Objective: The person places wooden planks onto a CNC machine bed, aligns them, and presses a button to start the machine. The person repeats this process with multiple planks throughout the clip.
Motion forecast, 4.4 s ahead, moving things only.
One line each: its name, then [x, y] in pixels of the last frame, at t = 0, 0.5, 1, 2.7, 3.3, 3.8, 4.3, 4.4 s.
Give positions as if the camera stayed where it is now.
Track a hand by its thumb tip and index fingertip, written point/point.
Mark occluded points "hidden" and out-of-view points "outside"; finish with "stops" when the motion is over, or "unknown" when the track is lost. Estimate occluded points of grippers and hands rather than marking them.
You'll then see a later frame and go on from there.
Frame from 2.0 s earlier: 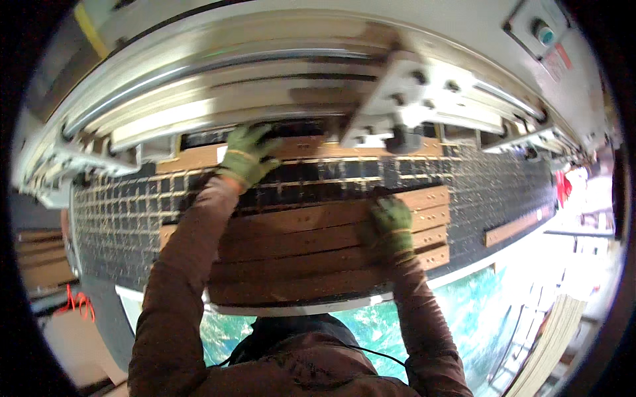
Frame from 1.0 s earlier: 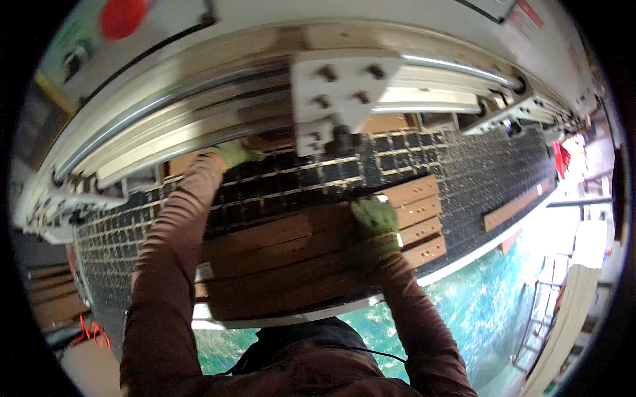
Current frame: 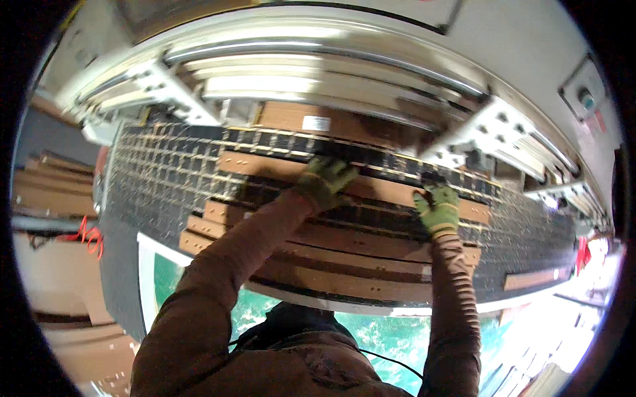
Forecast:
brown drilled plank with white label: [363, 187] [382, 169] [375, 141] [366, 141] [371, 140] [361, 133] [375, 137] [382, 142]
left hand: [346, 203]/[353, 167] [338, 180]/[342, 148] [344, 147]/[342, 120] [337, 140]/[328, 125] [333, 144]/[338, 127] [336, 141]/[349, 121] [347, 142]/[354, 118] [348, 147]/[360, 122]
right hand: [415, 197]/[426, 189] [427, 253]/[429, 246] [427, 254]/[430, 247] [421, 252]/[431, 245] [419, 248]/[428, 240] [515, 127]/[547, 78] [565, 107]/[589, 98] [567, 121]/[587, 116]

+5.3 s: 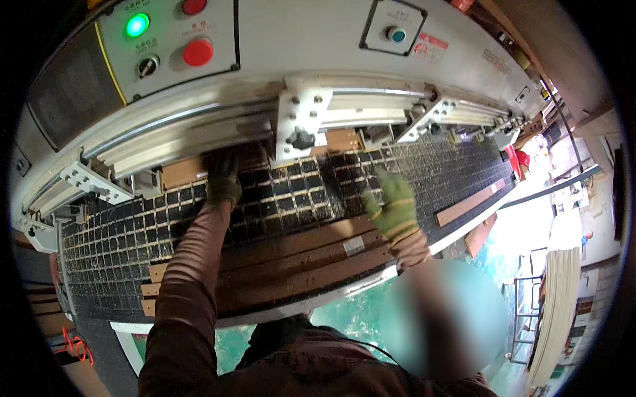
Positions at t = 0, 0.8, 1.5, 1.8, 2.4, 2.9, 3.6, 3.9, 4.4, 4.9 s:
brown drilled plank with white label: [273, 249] [279, 242] [273, 227] [270, 223] stops
brown drilled plank with white label: [278, 272] [281, 258] [284, 257] [279, 258] [279, 254] [268, 239] [262, 248] [266, 243] [276, 236] [268, 242]
brown drilled plank with white label: [283, 293] [283, 293] [283, 293] [288, 282] [284, 274] [279, 263] [264, 267] [272, 263] [284, 257] [272, 261]
brown drilled plank with white label: hidden hidden hidden hidden [298, 299] [290, 296] [269, 285] [278, 281] [288, 275] [274, 279]
left hand: [230, 176]/[234, 155] [245, 261]/[236, 238] [240, 250]/[235, 224] [237, 247]/[233, 222] [250, 279]/[248, 256] [250, 263]/[247, 243] [258, 313]/[239, 280] [261, 300]/[243, 275] [250, 278]/[229, 254] [229, 271]/[211, 255]
right hand: [367, 194]/[379, 168] [341, 243]/[346, 237] [334, 257]/[343, 238] [335, 263]/[337, 240] [337, 285]/[336, 271] [334, 295]/[334, 278] [333, 275]/[333, 261] [342, 272]/[345, 252] [347, 257]/[352, 243] [345, 237]/[356, 223]

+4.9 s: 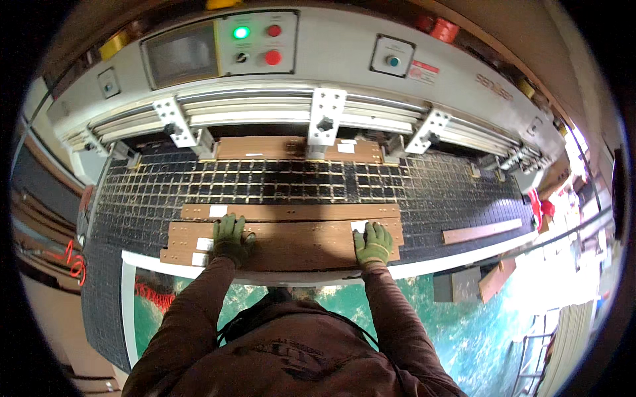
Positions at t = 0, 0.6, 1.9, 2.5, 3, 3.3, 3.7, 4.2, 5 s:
left hand: [251, 236]/[242, 217] [252, 239]/[240, 219] [236, 232]/[230, 215] [247, 235]/[238, 216] [244, 236]/[237, 221] [246, 239]/[240, 219] [252, 238]/[242, 219] stops

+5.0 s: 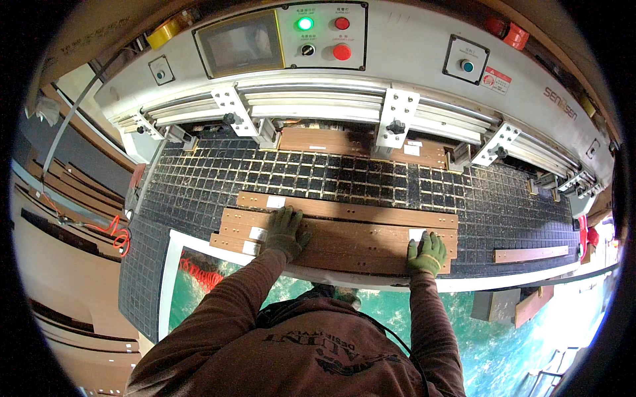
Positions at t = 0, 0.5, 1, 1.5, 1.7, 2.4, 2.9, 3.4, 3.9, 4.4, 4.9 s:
brown drilled plank with white label: [360, 144] [360, 144] [360, 144] [360, 144] [360, 144] [360, 144] [360, 144] [360, 144] [360, 157] [368, 184] [368, 188]
brown drilled plank with white label: [360, 135] [360, 135] [360, 135] [360, 135] [360, 135] [360, 135] [360, 135] [360, 135] [358, 150] [372, 170] [372, 177]
left hand: [308, 232]/[298, 212] [309, 232]/[299, 210] [307, 232]/[299, 211] [306, 234]/[297, 213] [305, 232]/[298, 211] [304, 233]/[298, 211] [306, 233]/[297, 212] [321, 168]/[316, 149] [344, 151]/[339, 141] [344, 185]/[341, 158] [347, 184]/[343, 172]

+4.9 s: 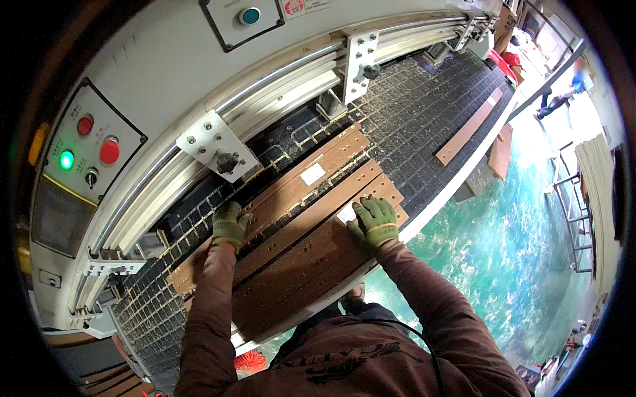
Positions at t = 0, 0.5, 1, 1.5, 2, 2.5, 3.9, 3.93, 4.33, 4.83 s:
brown drilled plank with white label: [270, 204] [262, 217] stops
brown drilled plank with white label: [263, 195] [284, 220] [443, 299] [489, 289] [372, 258] [307, 252] [225, 193] [226, 195] [229, 188] hidden
left hand: [251, 217]/[238, 208] [241, 265]/[229, 255] [353, 323]/[349, 317] [455, 308]/[454, 278] [354, 268]/[355, 257] [294, 272]/[276, 243] [228, 197]/[223, 189] [228, 198]/[224, 191] [222, 195]/[218, 188] [216, 188]/[211, 182]
right hand: [353, 223]/[357, 206] [349, 227]/[355, 202] [415, 309]/[405, 238] [456, 292]/[508, 241] [401, 254]/[412, 225] [308, 260]/[291, 244] [350, 245]/[349, 229] stops

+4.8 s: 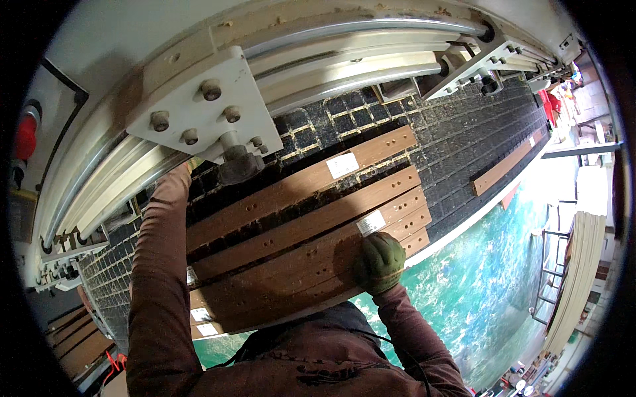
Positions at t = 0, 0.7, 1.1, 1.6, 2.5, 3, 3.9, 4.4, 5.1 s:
brown drilled plank with white label: hidden hidden hidden hidden [283, 193] [283, 193] [258, 176] [240, 153] [226, 157]
brown drilled plank with white label: [278, 195] [278, 195] [278, 195] [269, 196] [239, 143] [236, 141] [226, 145] [226, 145] hidden
left hand: [209, 142]/[204, 131] [218, 141]/[211, 128] [210, 139]/[203, 125] [240, 226]/[230, 191] [224, 166]/[207, 137] [219, 156]/[207, 128] [251, 197]/[240, 165] [225, 177]/[215, 151] [224, 158]/[211, 155]

